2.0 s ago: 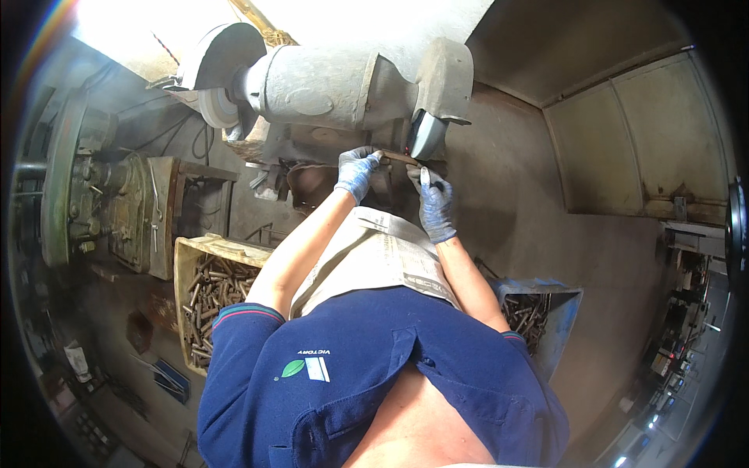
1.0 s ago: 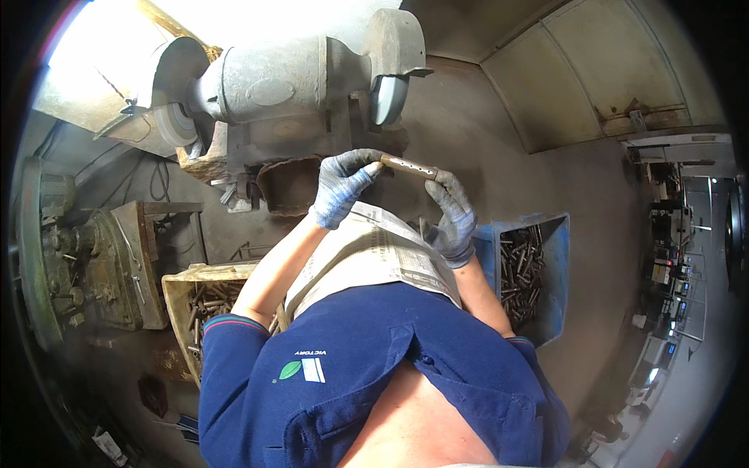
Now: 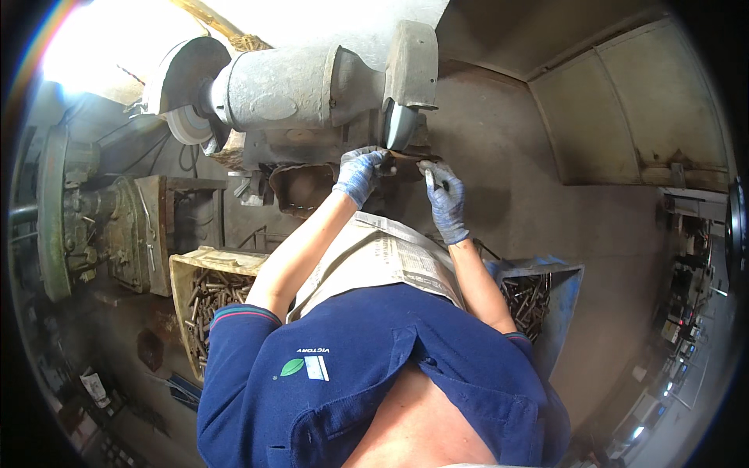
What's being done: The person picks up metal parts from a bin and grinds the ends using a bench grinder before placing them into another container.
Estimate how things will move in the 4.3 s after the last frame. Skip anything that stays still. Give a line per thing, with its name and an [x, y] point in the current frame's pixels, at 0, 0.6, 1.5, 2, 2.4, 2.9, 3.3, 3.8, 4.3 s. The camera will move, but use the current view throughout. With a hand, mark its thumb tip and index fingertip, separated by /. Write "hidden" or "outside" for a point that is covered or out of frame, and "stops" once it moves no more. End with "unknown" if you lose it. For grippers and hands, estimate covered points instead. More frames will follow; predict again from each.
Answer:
metal rod with holes: [411, 157] [376, 156] [530, 307] hidden hidden hidden hidden hidden hidden
metal rod with holes: hidden hidden hidden hidden hidden [243, 334] [232, 311] [350, 220] [390, 194]
left hand: [384, 152]/[387, 152] [353, 155]/[357, 156] [340, 204]/[345, 202] [236, 253]/[236, 247] [214, 319]/[211, 313] [248, 342]/[242, 338] [230, 321]/[229, 314] [329, 225]/[336, 215] [360, 194]/[364, 188]
right hand: [424, 173]/[422, 167] [398, 180]/[394, 169] [522, 323]/[531, 317] [456, 243]/[453, 235] [425, 218]/[422, 209] [423, 217]/[419, 209] [407, 228]/[401, 220] [364, 244]/[362, 225] [413, 216]/[407, 206]

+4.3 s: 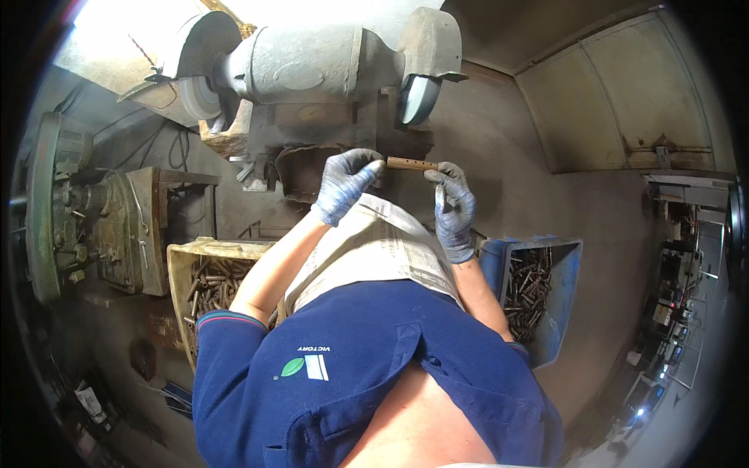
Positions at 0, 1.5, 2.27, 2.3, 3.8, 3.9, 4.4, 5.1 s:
metal rod with holes: [411, 164] [404, 133] [386, 131] [386, 131] [408, 142] [413, 142] [421, 136] [396, 132]
left hand: [381, 164]/[384, 160] [387, 129]/[389, 131] [370, 127]/[373, 129] [370, 127]/[373, 129] [387, 143]/[387, 141] [389, 141]/[390, 140] [403, 133]/[404, 133] [380, 130]/[383, 130]
right hand: [433, 184]/[428, 175] [424, 150]/[419, 144] [407, 144]/[403, 138] [407, 143]/[403, 137] [432, 164]/[427, 152] [431, 162]/[430, 151] [443, 150]/[438, 143] [417, 145]/[415, 142]

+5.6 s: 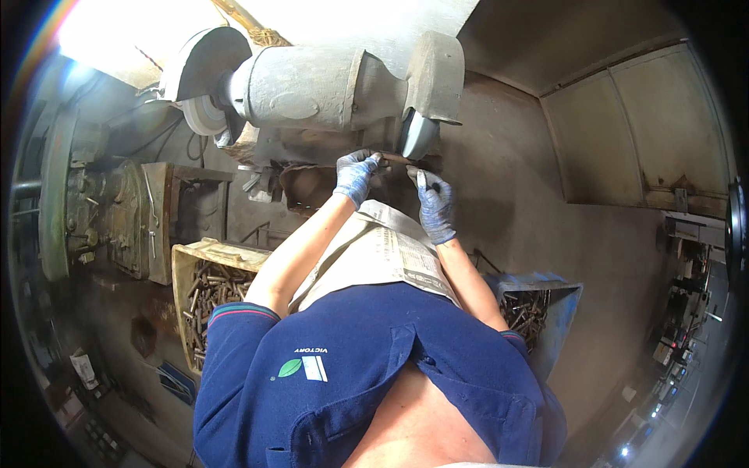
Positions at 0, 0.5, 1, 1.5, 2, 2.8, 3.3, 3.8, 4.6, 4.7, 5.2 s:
metal rod with holes: [398, 159] [388, 167] [407, 209] [421, 203] [415, 164] [404, 182] [488, 244] hidden hidden hidden hidden
left hand: [381, 154]/[383, 156] [364, 167]/[367, 164] [378, 207]/[384, 195] [392, 197]/[396, 192] [399, 160]/[401, 160] [376, 181]/[380, 175] [424, 218]/[426, 206] [366, 204]/[366, 205] [207, 305]/[206, 299] [219, 322]/[215, 315] [244, 329]/[238, 325]
right hand: [417, 175]/[412, 172] [413, 191]/[405, 180] [414, 256]/[425, 226] [431, 240]/[437, 221] [434, 182]/[432, 175] [412, 220]/[420, 196] [467, 288]/[498, 266] [502, 308]/[512, 306] [414, 227]/[409, 223] [405, 225]/[399, 221] [387, 221]/[382, 217]

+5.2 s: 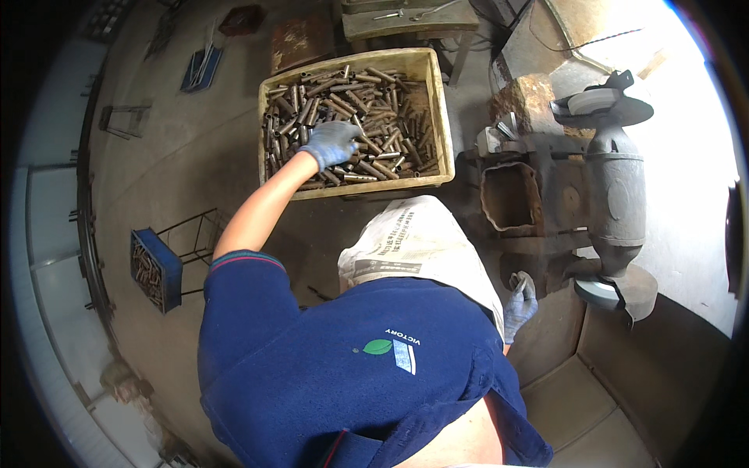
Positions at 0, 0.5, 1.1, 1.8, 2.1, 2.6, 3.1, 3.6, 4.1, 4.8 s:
metal rod with holes: hidden hidden [551, 265] [553, 290] [561, 292] [567, 291] [564, 299] [564, 270] [563, 276] [569, 293]
left hand: [356, 146]/[356, 138] [369, 127]/[366, 120] [551, 241]/[541, 255] [560, 270]/[547, 277] [556, 272]/[557, 271] [564, 273]/[566, 273] [562, 281]/[563, 282] [563, 259]/[563, 260] [565, 265]/[565, 266] [569, 268]/[566, 269]
right hand: [522, 280]/[521, 274] [517, 299]/[517, 294] [532, 290]/[555, 289] [544, 308]/[551, 306] [551, 314]/[557, 309] [558, 313]/[563, 305] [555, 315]/[560, 312] [556, 296]/[557, 290] [554, 298]/[556, 293] [547, 315]/[565, 313]

